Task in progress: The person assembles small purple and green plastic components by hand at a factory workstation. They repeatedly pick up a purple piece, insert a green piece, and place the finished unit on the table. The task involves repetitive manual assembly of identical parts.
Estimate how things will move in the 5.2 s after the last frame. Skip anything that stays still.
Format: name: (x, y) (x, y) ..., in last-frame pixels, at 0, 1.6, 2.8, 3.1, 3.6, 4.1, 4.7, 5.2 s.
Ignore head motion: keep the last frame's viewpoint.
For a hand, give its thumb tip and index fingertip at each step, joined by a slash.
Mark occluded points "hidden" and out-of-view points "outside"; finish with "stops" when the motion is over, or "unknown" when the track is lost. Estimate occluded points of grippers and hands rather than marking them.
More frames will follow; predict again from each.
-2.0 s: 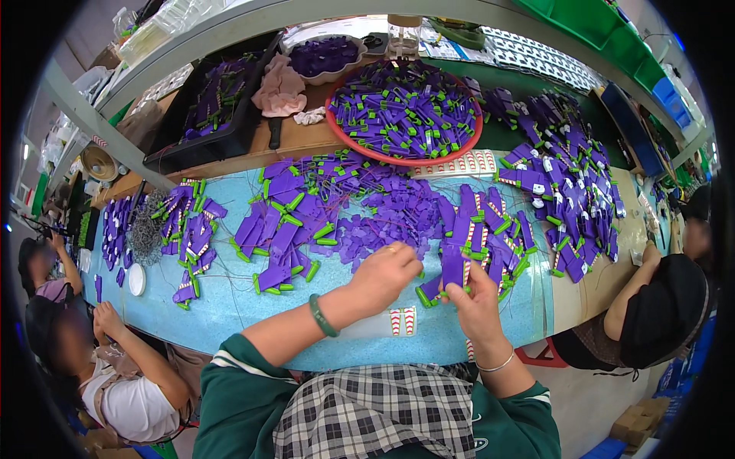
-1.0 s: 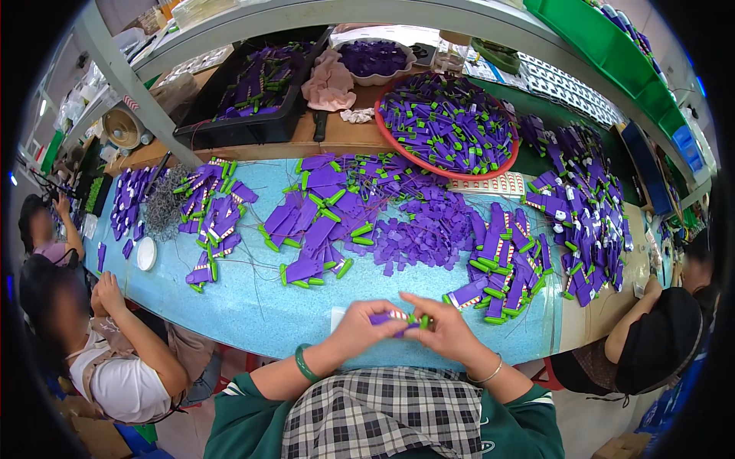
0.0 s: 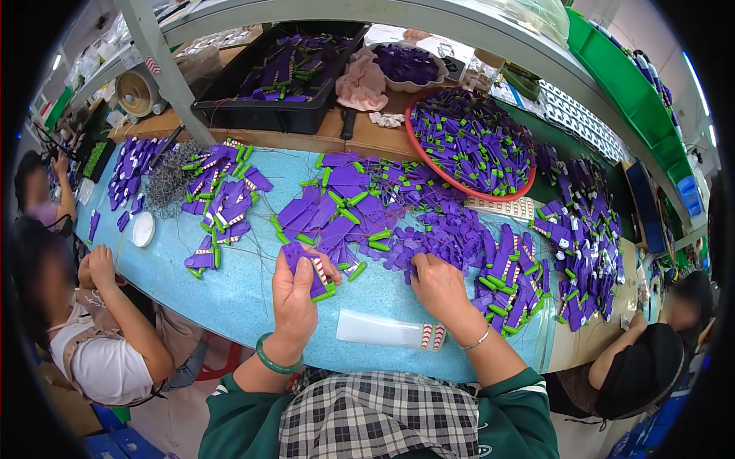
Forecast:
purple plastic piece with green end: (305, 271) (468, 309) hidden hidden hidden hidden hidden hidden
purple plastic piece with green end: (312, 268) (312, 268) (393, 318) (388, 306) (393, 300) (395, 301) (401, 312) (405, 334)
red and white chevron sticker: (426, 335) (426, 335) (411, 326) (412, 310) (409, 306) (409, 308) (418, 316) (400, 334)
left hand: (303, 258)/(313, 253) (378, 305)/(374, 283) (406, 329)/(405, 327) (401, 313)/(404, 308) (395, 312)/(405, 290) (397, 320)/(409, 295) (407, 325)/(414, 310) (415, 323)/(422, 344)
right hand: (415, 274)/(421, 267) (479, 281)/(480, 284) (421, 321)/(423, 314) (408, 319)/(412, 313) (404, 315)/(410, 312) (405, 317)/(411, 316) (409, 318)/(420, 308) (415, 312)/(398, 318)

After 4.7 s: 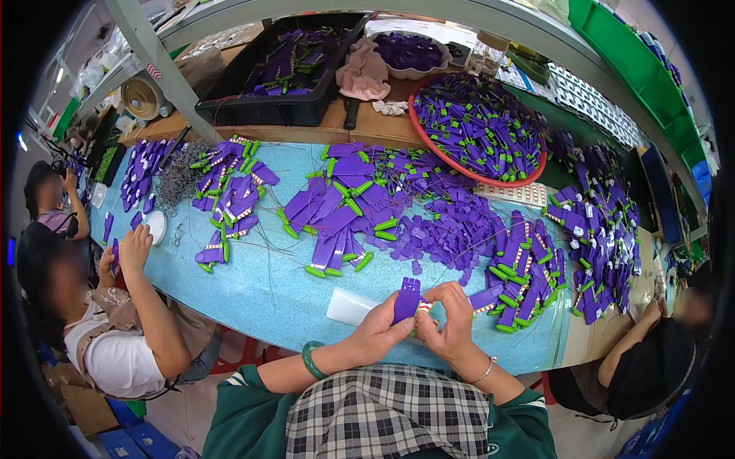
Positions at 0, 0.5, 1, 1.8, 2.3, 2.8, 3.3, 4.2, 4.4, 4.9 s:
purple plastic piece with green end: (408, 303) (411, 326) (412, 320) (429, 308) (456, 279) (477, 281) (424, 316) (424, 329) (403, 309) (375, 316)
red and white chevron sticker: (424, 308) (405, 326) hidden hidden (470, 283) (492, 278) (435, 311) (427, 325) (413, 307) hidden
small purple insert with thin wire: hidden hidden hidden hidden hidden (418, 283) (409, 307) hidden hidden hidden
left hand: (413, 316)/(421, 301) (421, 314)/(429, 337) (401, 320)/(403, 328) (423, 309)/(425, 304) (416, 192)/(420, 188) (416, 255)/(423, 247) (416, 317)/(424, 303) (403, 329)/(409, 320) (414, 321)/(417, 312) (379, 329)/(375, 323)
right hand: (416, 310)/(427, 300) (420, 303)/(404, 309) (418, 300)/(420, 307) (438, 311)/(442, 300) (457, 292)/(453, 281) (477, 288)/(475, 274) (434, 325)/(427, 309) (433, 334)/(423, 317) (418, 330)/(417, 307) (447, 306)/(447, 303)

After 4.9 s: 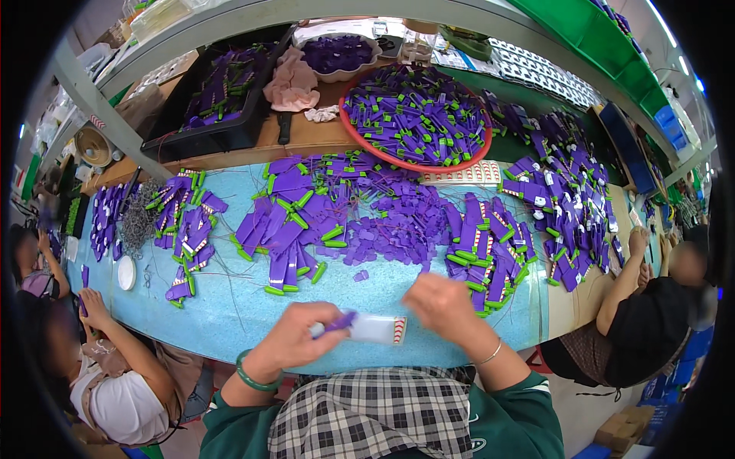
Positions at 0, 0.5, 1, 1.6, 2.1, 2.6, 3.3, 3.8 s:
purple plastic piece with green end: (336, 325) (330, 291) (381, 319) (393, 332) hidden hidden hidden hidden
purple plastic piece with green end: (278, 271) (278, 271) (278, 271) (278, 271) (312, 289) (354, 309) (361, 297) (360, 292)
red and white chevron sticker: (399, 330) (399, 330) (399, 330) (399, 330) (399, 330) (388, 329) (381, 296) (377, 297)
small flat purple cap: hidden (415, 289) (391, 311) hidden hidden hidden hidden hidden
left hand: (343, 337)/(338, 331) (334, 290)/(341, 286) (389, 326)/(381, 320) (395, 326)/(391, 320) (276, 284)/(269, 269) (360, 321)/(366, 309) (367, 304)/(373, 296) (362, 302)/(371, 280)
right hand: (411, 303)/(411, 300) (417, 292)/(416, 286) (391, 317)/(398, 313) (404, 307)/(408, 306) (423, 314)/(425, 299) (392, 325)/(391, 319) (380, 311)/(385, 304) (379, 312)/(382, 307)

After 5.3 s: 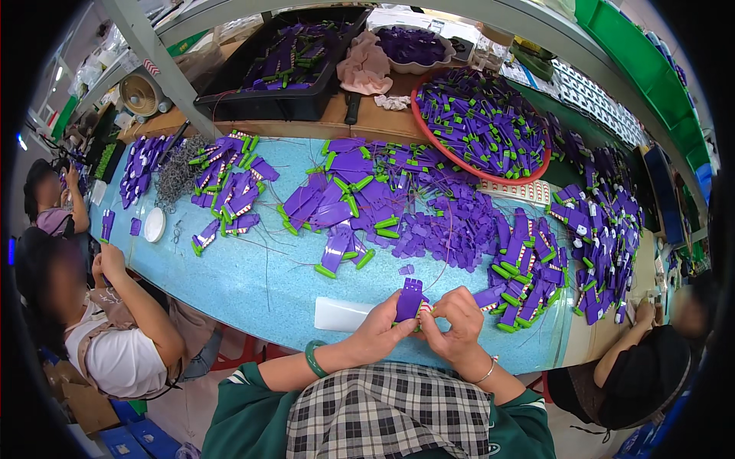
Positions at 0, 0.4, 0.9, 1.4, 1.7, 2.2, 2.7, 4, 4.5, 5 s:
purple plastic piece with green end: (409, 303) (414, 313) (403, 314) (420, 336) (418, 325) (470, 273) (456, 293) (403, 311) (381, 313) (331, 262)
red and white chevron sticker: (424, 309) (405, 317) (415, 312) (427, 331) (430, 323) (480, 275) hidden (412, 307) (380, 290) (342, 269)
small purple insert with thin wire: hidden hidden hidden hidden hidden (430, 206) (424, 223) hidden hidden hidden
left hand: (418, 320)/(425, 305) (414, 295)/(423, 328) (400, 310)/(403, 309) (400, 335)/(408, 337) (401, 329)/(408, 325) (420, 225)/(421, 220) (416, 231)/(422, 224) (410, 318)/(412, 307) (379, 325)/(376, 319) (335, 259)/(344, 256)
right hand: (423, 311)/(434, 315) (400, 319)/(403, 302) (432, 299)/(417, 287) (412, 310)/(407, 317) (426, 343)/(424, 358) (462, 285)/(461, 280) (452, 304)/(451, 286) (416, 325)/(414, 301) (414, 308)/(422, 302) (419, 275)/(415, 269)

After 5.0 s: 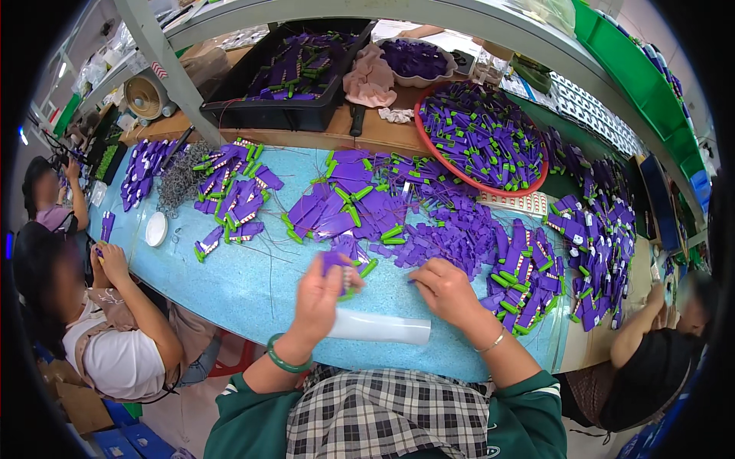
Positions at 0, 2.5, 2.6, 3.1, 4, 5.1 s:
purple plastic piece with green end: (342, 247) (361, 264) (356, 267) (338, 278) (374, 307) (368, 312)
full sheet of red and white stickers: (513, 202) (513, 202) (513, 202) (512, 207) (437, 330) (429, 338)
left hand: (340, 267)/(348, 265) (368, 282)/(371, 270) (369, 286)/(371, 276) (352, 289)/(355, 280) (394, 321)/(393, 318) (381, 321)/(389, 322)
right hand: (420, 284)/(416, 278) (500, 402)/(492, 395) (525, 307)/(521, 295) (525, 220)/(523, 211) (400, 326)/(406, 319) (394, 324)/(395, 317)

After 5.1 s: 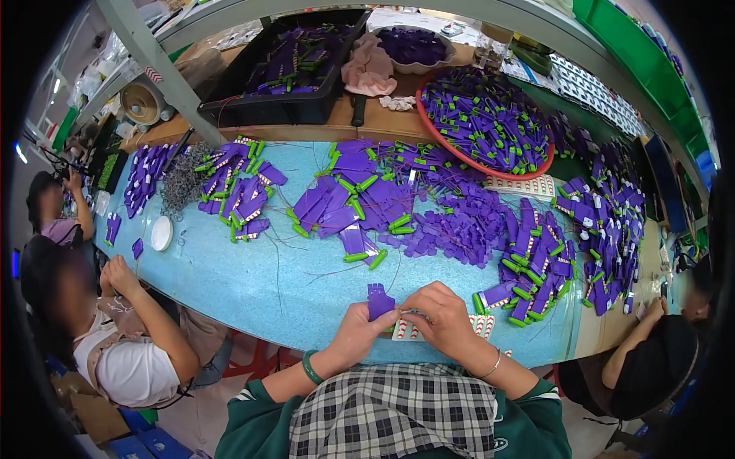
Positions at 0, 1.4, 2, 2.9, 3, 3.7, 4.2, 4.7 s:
purple plastic piece with green end: (380, 304) (359, 289) (399, 285) (406, 288) (406, 288) (412, 313) (400, 312) (418, 331)
full sheet of red and white stickers: (443, 328) (476, 332) stops
red and white chevron sticker: (400, 328) (423, 302) (426, 294) (421, 297) (421, 297) (413, 321) (416, 307) (430, 327)
left hand: (394, 313)/(402, 313) (375, 295)/(375, 287) (407, 296)/(411, 281) (407, 308)/(417, 278) (408, 312)/(419, 282) (408, 302)/(423, 320) (408, 315)/(401, 300) (403, 327)/(407, 334)
right hand: (407, 316)/(408, 308) (434, 289)/(433, 284) (425, 302)/(430, 297) (417, 305)/(424, 303) (417, 305)/(424, 302) (409, 314)/(413, 297) (435, 289)/(415, 280) (411, 302)/(417, 314)

